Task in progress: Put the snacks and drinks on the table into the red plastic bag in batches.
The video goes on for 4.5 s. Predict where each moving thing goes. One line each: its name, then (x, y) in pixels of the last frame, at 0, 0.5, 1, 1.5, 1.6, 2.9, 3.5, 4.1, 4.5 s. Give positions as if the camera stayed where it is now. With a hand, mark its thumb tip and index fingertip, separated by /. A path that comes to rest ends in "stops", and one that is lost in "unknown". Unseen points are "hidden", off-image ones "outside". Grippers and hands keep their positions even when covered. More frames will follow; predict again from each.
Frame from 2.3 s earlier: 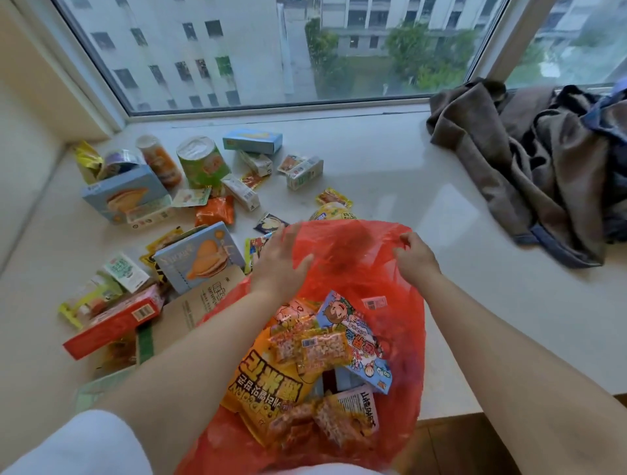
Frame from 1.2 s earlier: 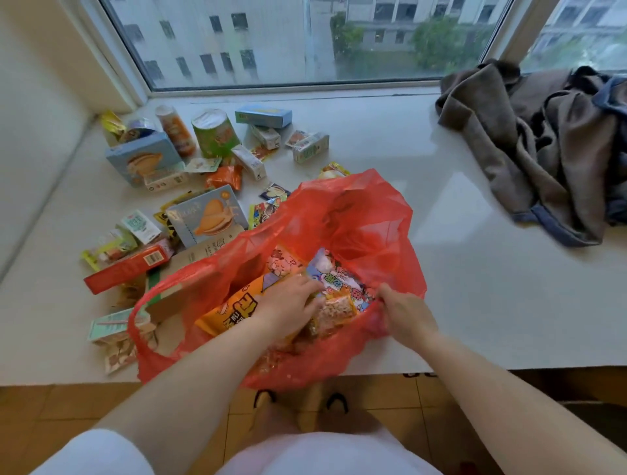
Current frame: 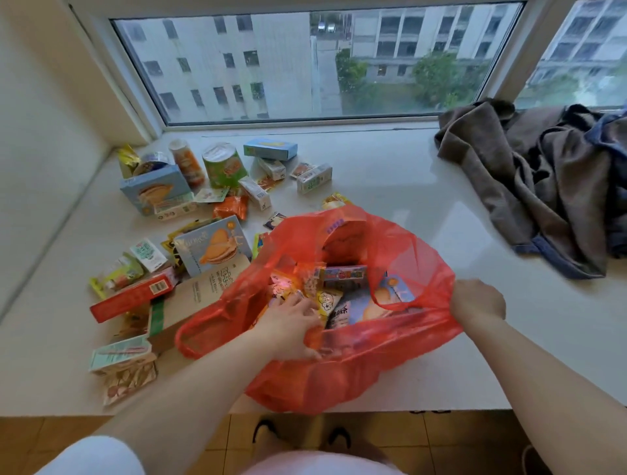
red plastic bag: (328, 313) (342, 328) (346, 324) (339, 320) (334, 323) stops
red and pink snack box: (133, 296) (133, 296) (133, 296) (133, 296) (133, 296) (135, 289) (130, 289) (109, 255) (150, 221)
brown cardboard box with green stripe: (198, 299) (198, 299) (198, 299) (198, 299) (198, 299) (208, 292) (226, 293) (194, 242) (233, 227)
left hand: (323, 355)/(322, 320) (291, 292)/(295, 283) (250, 254)/(257, 239) (267, 262)/(267, 247) (264, 261)/(265, 250) (131, 303)/(139, 274) (129, 305)/(132, 278) (114, 272)/(111, 250) (151, 245)/(147, 212)
right hand: (466, 292)/(459, 291) (427, 252)/(439, 232) (384, 226)/(390, 229) (350, 229)/(354, 212) (306, 229)/(310, 212) (131, 320)/(158, 300) (200, 344)/(174, 318) (174, 270)/(145, 246) (209, 256)/(186, 233)

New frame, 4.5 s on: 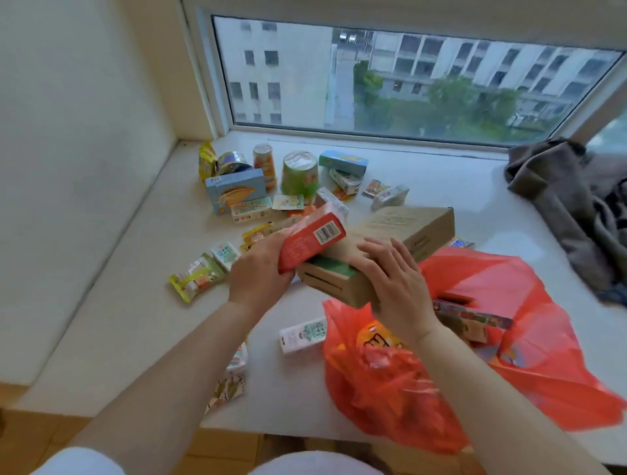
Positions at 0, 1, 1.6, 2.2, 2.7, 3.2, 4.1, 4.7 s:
red plastic bag: (465, 353) (465, 353) (465, 353) (465, 353) (442, 375) (452, 373) (444, 375) (430, 368)
red and pink snack box: (309, 239) (453, 317) (411, 317) (397, 329) (389, 328) stops
brown cardboard box with green stripe: (377, 252) (561, 309) (494, 311) (495, 324) (468, 317) (453, 315) (460, 324) (460, 324)
left hand: (290, 260)/(290, 225) (442, 336)/(450, 304) (391, 321)/(407, 303) (387, 336)/(401, 313) (451, 391)/(443, 381) (454, 374)/(453, 371) (460, 388)/(457, 386) (487, 432)/(469, 416)
right hand: (369, 283)/(352, 257) (609, 343)/(625, 324) (545, 345)/(563, 310) (525, 355)/(515, 318) (476, 359)/(463, 318) (475, 357)/(462, 324) outside (480, 296)/(475, 276)

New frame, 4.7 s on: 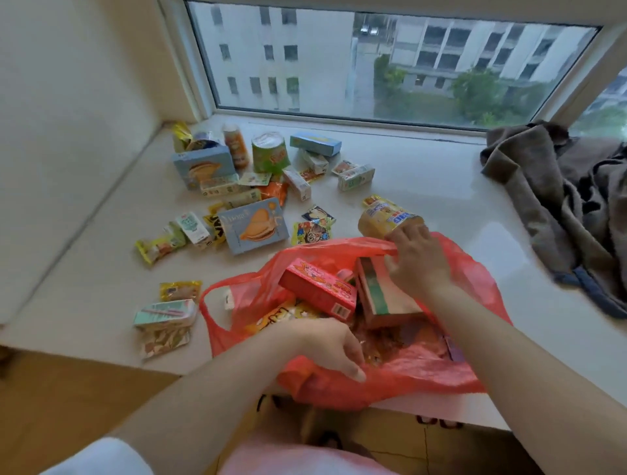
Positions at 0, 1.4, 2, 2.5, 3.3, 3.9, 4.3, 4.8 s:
red plastic bag: (353, 328) (379, 334) stops
white and green milk carton: (165, 314) (177, 314) (152, 283) (161, 282) (166, 287) (142, 286) (110, 303) (106, 304)
white and green milk carton: (230, 299) (230, 299) (218, 277) (167, 327) (154, 325) (160, 320) (138, 320) (130, 311)
flat white printed snack packet: (165, 341) (165, 341) (165, 341) (165, 341) (165, 341) (165, 341) (132, 314) (149, 308)
small yellow-edged snack packet: (180, 290) (180, 290) (180, 290) (180, 290) (180, 290) (162, 273) (135, 284) (132, 284)
left hand: (366, 372)/(362, 363) (169, 325)/(177, 299) (161, 294)/(146, 290) (163, 291)/(162, 270) (167, 298)/(166, 281) (150, 294)/(145, 289) (122, 304)/(120, 300) (116, 304)/(120, 300)
right hand: (391, 256)/(391, 238) (240, 292)/(244, 283) (214, 280)/(234, 277) (174, 310)/(192, 331) (156, 307)/(171, 323) (162, 304)/(174, 320) (140, 306)/(150, 317) (129, 296)/(138, 302)

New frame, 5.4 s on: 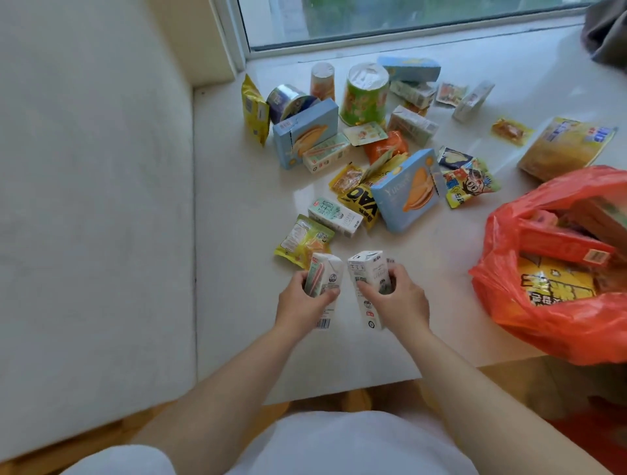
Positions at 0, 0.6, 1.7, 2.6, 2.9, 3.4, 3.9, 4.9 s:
white and green milk carton: (322, 287) (478, 225) (558, 284) (554, 275) (580, 276) stops
white and green milk carton: (370, 287) (621, 226) outside outside stops
flat white printed snack packet: (389, 269) (621, 206) outside (618, 252) stops
lime green snack packet: (304, 241) (304, 241) (304, 241) (304, 241) (304, 241) (304, 234) (310, 242) (324, 190)
white and green milk carton: (336, 216) (336, 216) (336, 216) (336, 216) (336, 216) (336, 216) (336, 216) (359, 143)
light blue Yucore biscuit box: (407, 190) (407, 190) (407, 190) (407, 190) (407, 190) (407, 190) (414, 185) (415, 212)
flat yellow and cream snack packet: (377, 166) (377, 166) (377, 166) (377, 166) (377, 166) (377, 166) (377, 166) (378, 146)
left hand: (339, 287)/(321, 275) (524, 231)/(496, 206) (581, 281)/(590, 255) (575, 256)/(566, 239) (452, 234)/(446, 221) (326, 247)/(322, 234) (320, 250)/(304, 222) (336, 184)/(310, 176)
right hand: (360, 280)/(380, 276) (606, 214)/(624, 214) outside (610, 255)/(600, 249) (505, 232)/(494, 222) (373, 223)/(368, 217) (357, 218)/(354, 199) (359, 154)/(369, 152)

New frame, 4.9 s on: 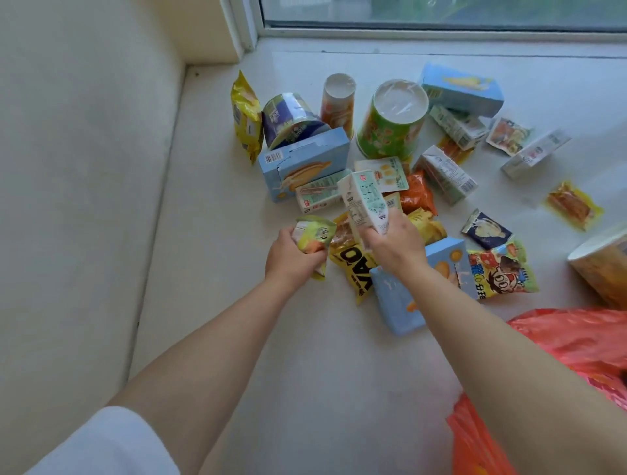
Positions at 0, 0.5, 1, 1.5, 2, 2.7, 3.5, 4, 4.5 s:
lime green snack packet: (313, 240) (338, 226) (338, 232) (330, 236) (344, 267) outside outside outside outside
white and green milk carton: (364, 204) (367, 204) (362, 216) (371, 207) (431, 257) outside outside outside outside
flat yellow and cream snack packet: (392, 204) (395, 207) (399, 210) (403, 213) (479, 249) outside outside outside outside
left hand: (324, 249)/(297, 226) (347, 238)/(320, 218) (345, 241)/(324, 218) (336, 251)/(308, 228) (353, 281)/(318, 253) outside/(595, 393) outside/(606, 443) (602, 439)/(569, 397) outside/(626, 419)
right hand: (360, 220)/(376, 215) (370, 214)/(377, 197) (363, 227)/(370, 217) (370, 221)/(386, 217) (422, 279)/(453, 277) outside outside outside outside

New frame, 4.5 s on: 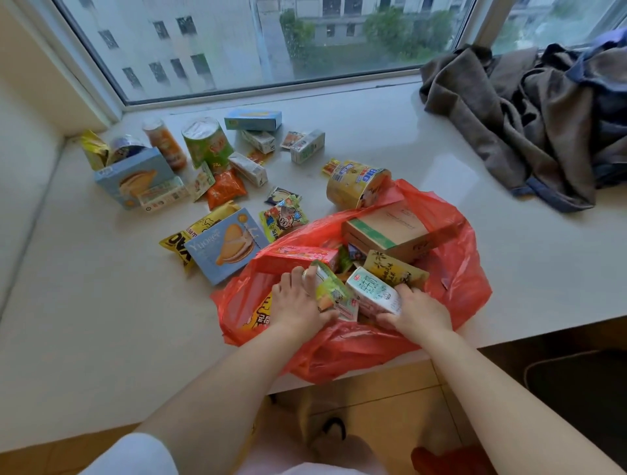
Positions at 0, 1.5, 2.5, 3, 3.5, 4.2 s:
red plastic bag: (358, 289) (380, 304) (356, 289) (351, 300) (346, 290) (350, 292)
flat yellow and cream snack packet: (395, 270) (402, 300) stops
left hand: (340, 306)/(313, 262) (231, 286)/(239, 293) (241, 225)/(231, 206) (311, 223)/(318, 214) (312, 194)/(315, 193) (335, 195)/(343, 190)
right hand: (374, 310)/(396, 289) (275, 317)/(274, 273) (320, 227)/(320, 217) (454, 226)/(444, 226) (462, 236)/(455, 231) (370, 194)/(368, 196)

